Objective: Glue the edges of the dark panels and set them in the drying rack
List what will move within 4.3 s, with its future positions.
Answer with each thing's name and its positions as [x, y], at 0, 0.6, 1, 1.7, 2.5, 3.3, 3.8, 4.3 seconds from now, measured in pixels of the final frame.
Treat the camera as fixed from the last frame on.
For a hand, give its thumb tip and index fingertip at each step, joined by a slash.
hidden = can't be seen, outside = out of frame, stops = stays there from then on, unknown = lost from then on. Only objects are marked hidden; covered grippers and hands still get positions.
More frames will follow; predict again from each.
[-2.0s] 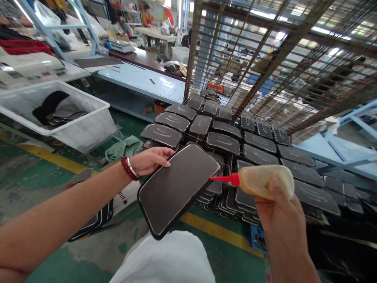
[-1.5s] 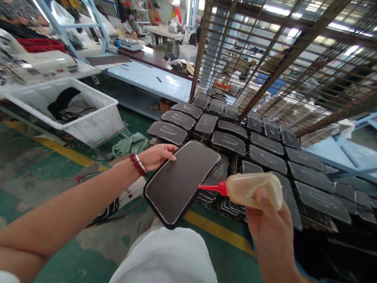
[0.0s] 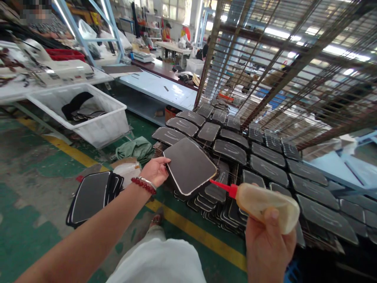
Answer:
glue squeeze bottle with red nozzle: [264, 204] [266, 209] [244, 211] [211, 201] [236, 214] [305, 205] [295, 203] [288, 202]
dark rounded rectangular panel: [190, 166] [191, 167] [189, 165] [200, 166] [204, 181] [191, 196] [189, 194] [192, 192]
left hand: [172, 162]/[174, 154] [174, 165]/[174, 156] [172, 164]/[172, 155] [200, 177]/[195, 182] [190, 144]/[194, 160] [182, 182]/[196, 178] [181, 180]/[195, 176] [186, 177]/[198, 171]
right hand: [273, 208]/[280, 196] [269, 213]/[284, 202] [253, 213]/[258, 199] [223, 199]/[216, 192] [245, 202]/[234, 194] [323, 205]/[313, 188] [310, 205]/[306, 190] [302, 200]/[301, 195]

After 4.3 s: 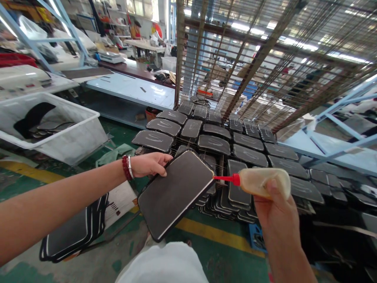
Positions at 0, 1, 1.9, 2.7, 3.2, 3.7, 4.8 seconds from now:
glue squeeze bottle with red nozzle: [262, 182] [242, 195] [252, 193] [246, 200] [258, 175] [230, 174] [287, 223]
dark rounded rectangular panel: [176, 193] [175, 184] [182, 160] [192, 157] [189, 169] [191, 185] [191, 172]
left hand: [166, 179]/[180, 170] [170, 166]/[181, 160] [166, 152]/[173, 145] [173, 154]/[173, 147] [178, 166]/[180, 158] [183, 174]/[186, 165] [186, 166]/[185, 160]
right hand: [271, 178]/[272, 174] [250, 192]/[249, 179] [259, 193]/[263, 182] [249, 199]/[260, 188] [265, 171]/[260, 165] [236, 176]/[244, 160] [297, 221]/[287, 214]

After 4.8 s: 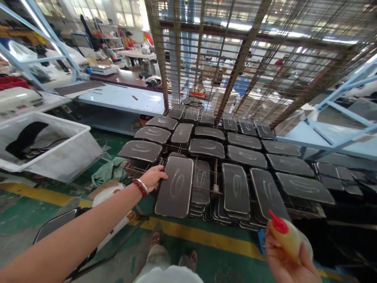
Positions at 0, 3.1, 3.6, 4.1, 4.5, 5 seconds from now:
glue squeeze bottle with red nozzle: [290, 240] hidden hidden [196, 189] [215, 197] [216, 200]
dark rounded rectangular panel: [176, 186] hidden hidden [175, 194] stops
dark rounded rectangular panel: [56, 228] outside [29, 263] outside [92, 280] [99, 267]
left hand: [170, 179]/[169, 172] outside [33, 254]/[42, 234] [65, 247]/[94, 229] [99, 226]/[123, 217] [107, 218]/[128, 211]

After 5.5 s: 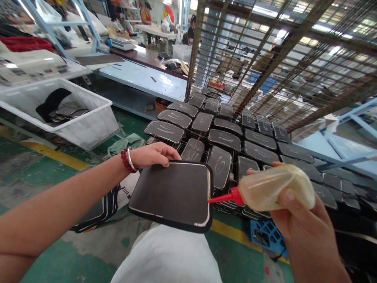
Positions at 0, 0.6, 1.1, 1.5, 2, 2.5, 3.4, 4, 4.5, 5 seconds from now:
glue squeeze bottle with red nozzle: [273, 189] [281, 189] [270, 183] [258, 189] [244, 197] [243, 198] [260, 188] [260, 188] [240, 182] [213, 179]
dark rounded rectangular panel: [173, 193] [181, 181] [182, 183] [181, 182] [182, 176] [180, 163] [195, 152] [194, 153] [188, 141] [189, 152]
left hand: [167, 168]/[181, 166] [171, 162]/[180, 154] [173, 162]/[179, 153] [172, 161]/[177, 152] [172, 158]/[176, 150] [167, 150]/[169, 142] [176, 151]/[176, 144] [175, 152]/[176, 144] [175, 148]/[174, 142] unknown
right hand: [282, 184]/[275, 166] [293, 186]/[289, 177] [280, 180]/[280, 176] [267, 187]/[268, 179] [251, 195]/[256, 180] [251, 199]/[253, 182] [267, 189]/[278, 180] [264, 189]/[278, 179] [250, 181]/[242, 173] [226, 176]/[218, 167]

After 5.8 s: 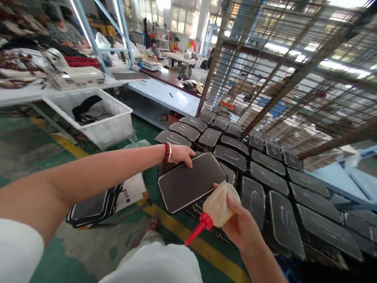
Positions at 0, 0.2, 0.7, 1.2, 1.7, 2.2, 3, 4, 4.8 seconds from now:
glue squeeze bottle with red nozzle: [219, 207] [249, 209] [283, 198] [281, 199] [275, 202] [263, 205] [250, 212] [249, 215] [237, 195]
dark rounded rectangular panel: [191, 182] [190, 179] [183, 189] [185, 185] [185, 189] [184, 190] [186, 182] [191, 165] [200, 194]
left hand: [192, 165]/[201, 157] [186, 164]/[197, 156] [181, 159]/[187, 156] [181, 166]/[193, 159] [183, 171]/[194, 167] [184, 169]/[195, 164] [185, 163]/[191, 159] [179, 154]/[185, 149] [196, 177]/[198, 170]
right hand: [230, 195]/[219, 188] [260, 198]/[246, 190] [294, 196]/[290, 180] [291, 197]/[291, 188] [285, 200]/[286, 196] [271, 202]/[271, 195] [258, 212]/[261, 197] [256, 215]/[260, 206] [245, 196]/[253, 182]

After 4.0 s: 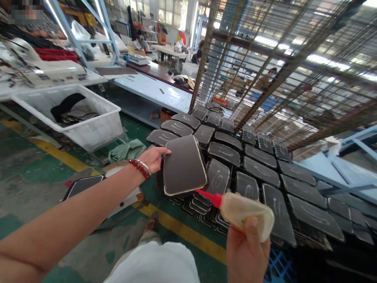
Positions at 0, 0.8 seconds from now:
glue squeeze bottle with red nozzle: [244, 215] [232, 195]
dark rounded rectangular panel: [184, 165] [195, 196]
left hand: [171, 155]/[177, 149] [190, 178]/[192, 171]
right hand: [251, 216]/[255, 204] [240, 198]/[248, 181]

